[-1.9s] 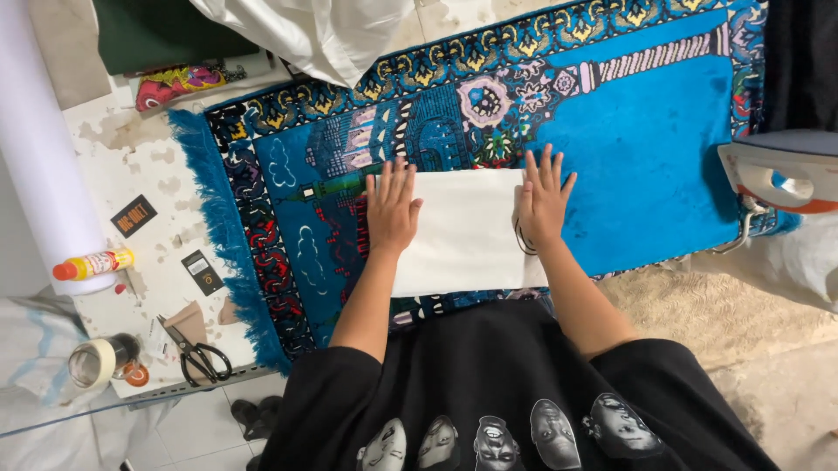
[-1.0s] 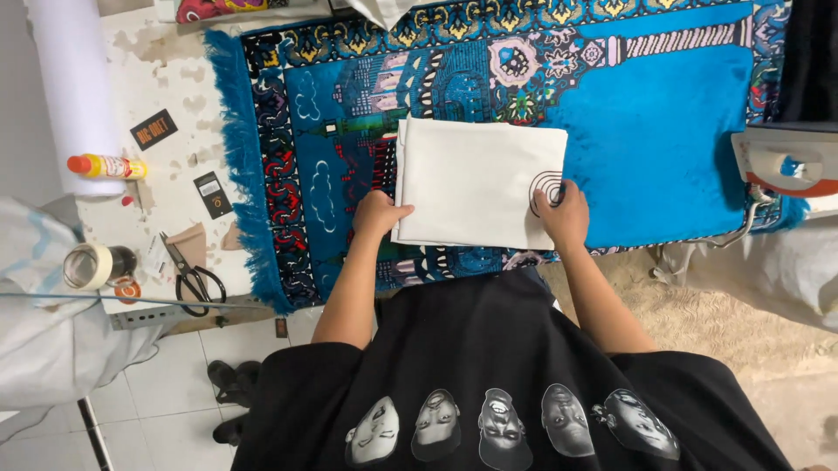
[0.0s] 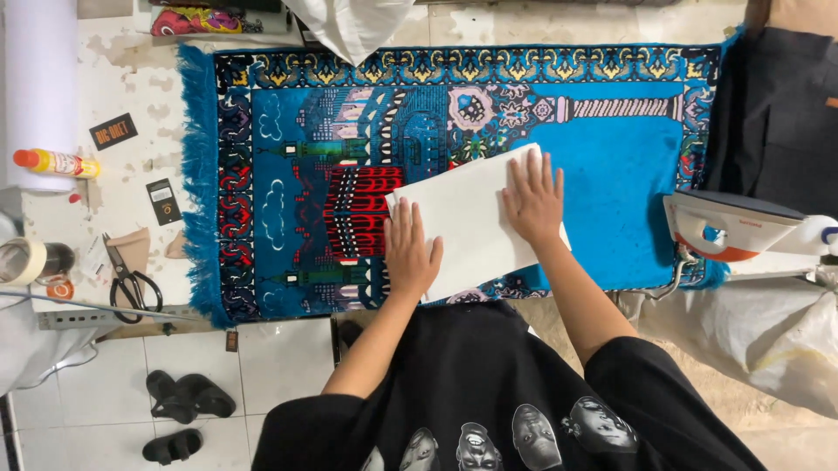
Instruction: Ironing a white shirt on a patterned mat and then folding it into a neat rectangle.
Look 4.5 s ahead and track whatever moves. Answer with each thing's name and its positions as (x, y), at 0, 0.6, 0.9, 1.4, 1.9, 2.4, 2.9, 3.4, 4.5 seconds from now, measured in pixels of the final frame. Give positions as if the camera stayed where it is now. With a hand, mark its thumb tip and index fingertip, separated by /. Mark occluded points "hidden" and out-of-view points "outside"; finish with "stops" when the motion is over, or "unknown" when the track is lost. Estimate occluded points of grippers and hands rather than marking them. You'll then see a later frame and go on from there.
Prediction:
white spray bottle with blue nozzle: (809, 235) (809, 235) (809, 235) (809, 235) (809, 235) (809, 235) (809, 235) (825, 239) (558, 387)
left hand: (440, 239)/(416, 205) (459, 268)/(426, 239) (457, 273)/(420, 244) (444, 217)/(433, 188) (442, 215)/(413, 188) (454, 259)/(446, 232) (426, 309)/(421, 283) (397, 330)/(383, 313) (435, 307)/(442, 295)
right hand: (504, 188)/(511, 158) (522, 224)/(532, 191) (521, 223)/(529, 190) (505, 192)/(499, 162) (486, 185)/(477, 161) (562, 284)/(559, 272) (786, 263)/outside (822, 232)/outside (579, 391)/(572, 349)

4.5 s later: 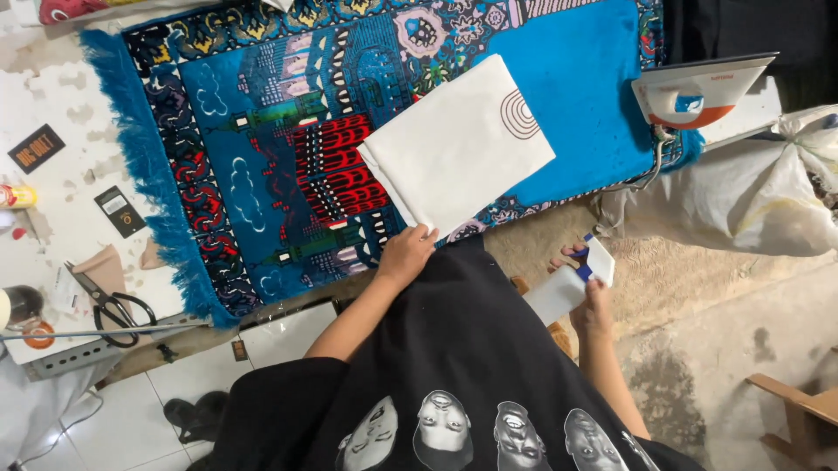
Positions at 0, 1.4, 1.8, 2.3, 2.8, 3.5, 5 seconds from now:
white spray bottle with blue nozzle: (571, 284) (488, 235) (471, 234) (537, 243) (492, 224) (535, 235) (770, 118)
left hand: (432, 248)/(437, 234) (427, 232)/(419, 230) (360, 265)/(365, 269) (312, 267)/(331, 284) (318, 268)/(332, 284) (318, 269)/(334, 284) (340, 301)/(336, 299)
right hand: (593, 278)/(576, 245) (466, 253)/(469, 227) (456, 250)/(456, 225) (515, 229)/(527, 220) (469, 222)/(475, 207) (513, 225)/(522, 216) (796, 91)/(825, 111)

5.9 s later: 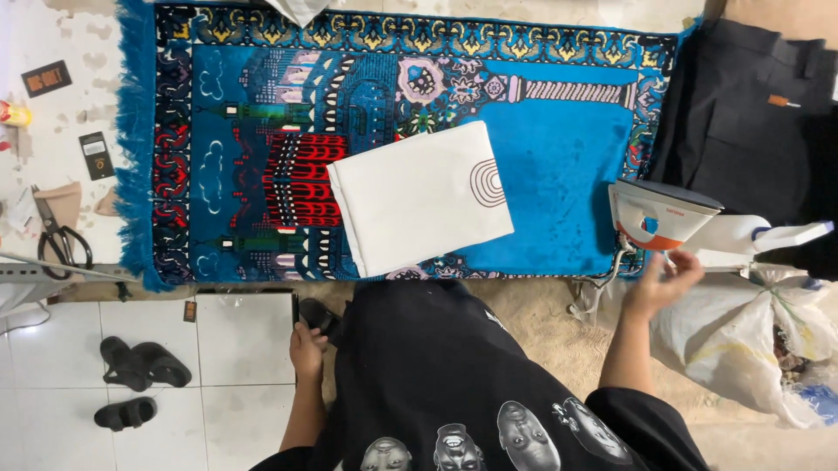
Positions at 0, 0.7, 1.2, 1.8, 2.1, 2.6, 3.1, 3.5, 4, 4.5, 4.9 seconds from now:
white and orange iron: (660, 216) (492, 234) (358, 207) (356, 242) (359, 246) (358, 209) (405, 284) (400, 250) (394, 252) (375, 212) (400, 182)
left hand: (296, 324)/(310, 323) (307, 288)/(308, 284) (278, 276)/(283, 270) (266, 275)/(271, 269) (275, 280)/(278, 275) (278, 277)/(281, 272) (317, 270)/(320, 265) (358, 279)/(361, 274) (283, 244)/(269, 225) (272, 242)/(240, 215) (272, 242)/(241, 215)
right hand: (660, 255)/(678, 255) (511, 246)/(521, 224) (359, 203)/(374, 182) (363, 252)/(379, 229) (365, 261)/(382, 235) (359, 216)/(380, 197) (416, 301)/(427, 276) (407, 254)/(419, 239) (403, 260)/(418, 245) (380, 217)/(399, 203) (400, 189)/(424, 178)

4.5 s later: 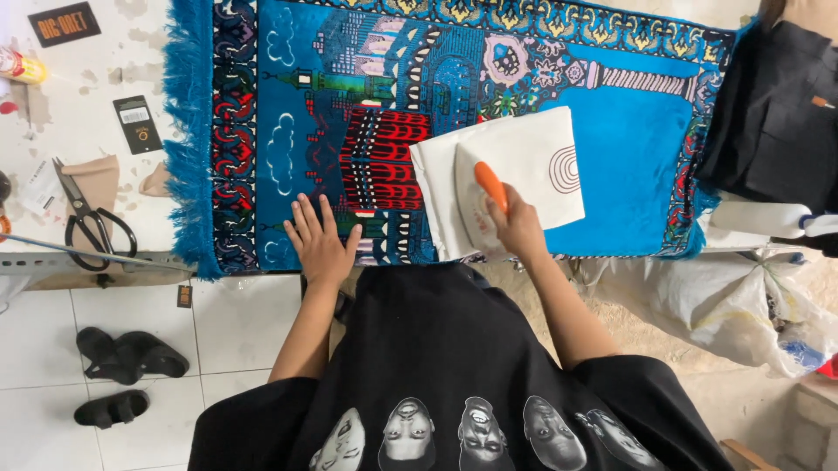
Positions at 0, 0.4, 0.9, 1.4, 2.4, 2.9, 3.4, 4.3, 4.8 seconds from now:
white and orange iron: (479, 196) (506, 165) (518, 158) (487, 183) (524, 207) (521, 210) (511, 165) (453, 188) (543, 219)
right hand: (487, 202)/(497, 186) (507, 173)/(525, 162) (524, 158)/(532, 152) (491, 186)/(506, 174) (523, 209)/(536, 202) (525, 212)/(537, 204) (515, 163)/(520, 158) (453, 189)/(466, 186) (546, 222)/(558, 219)

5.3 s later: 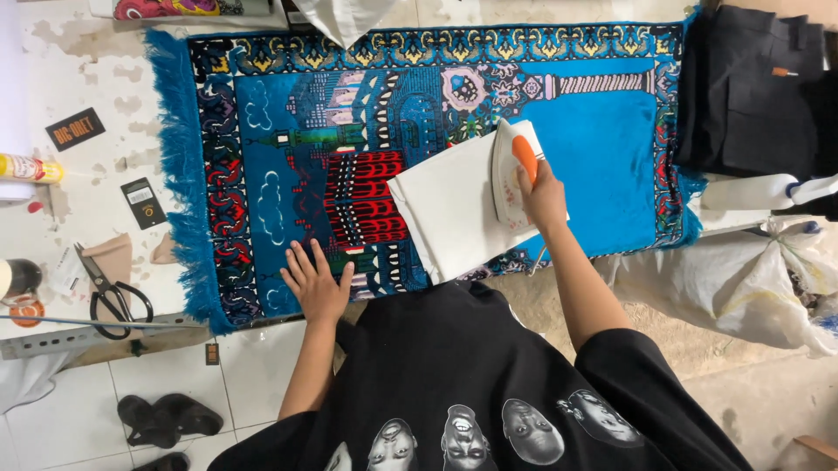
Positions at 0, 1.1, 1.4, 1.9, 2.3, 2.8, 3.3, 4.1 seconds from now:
white and orange iron: (515, 171) (510, 172) (444, 243) (554, 221) (479, 258) (597, 277) (679, 171) (674, 205)
left hand: (349, 263)/(313, 241) (351, 264)/(314, 241) (350, 265)/(314, 242) (351, 263)/(314, 241) (338, 260)/(333, 253) (437, 243)/(401, 242) (456, 239)/(431, 234) (447, 247)/(431, 226)
right hand: (518, 167)/(527, 171) (512, 167)/(520, 172) (449, 258)/(459, 246) (552, 225)/(562, 231) (478, 283)/(483, 268) (597, 292)/(600, 276) (653, 191)/(673, 187) (528, 269)/(557, 236)

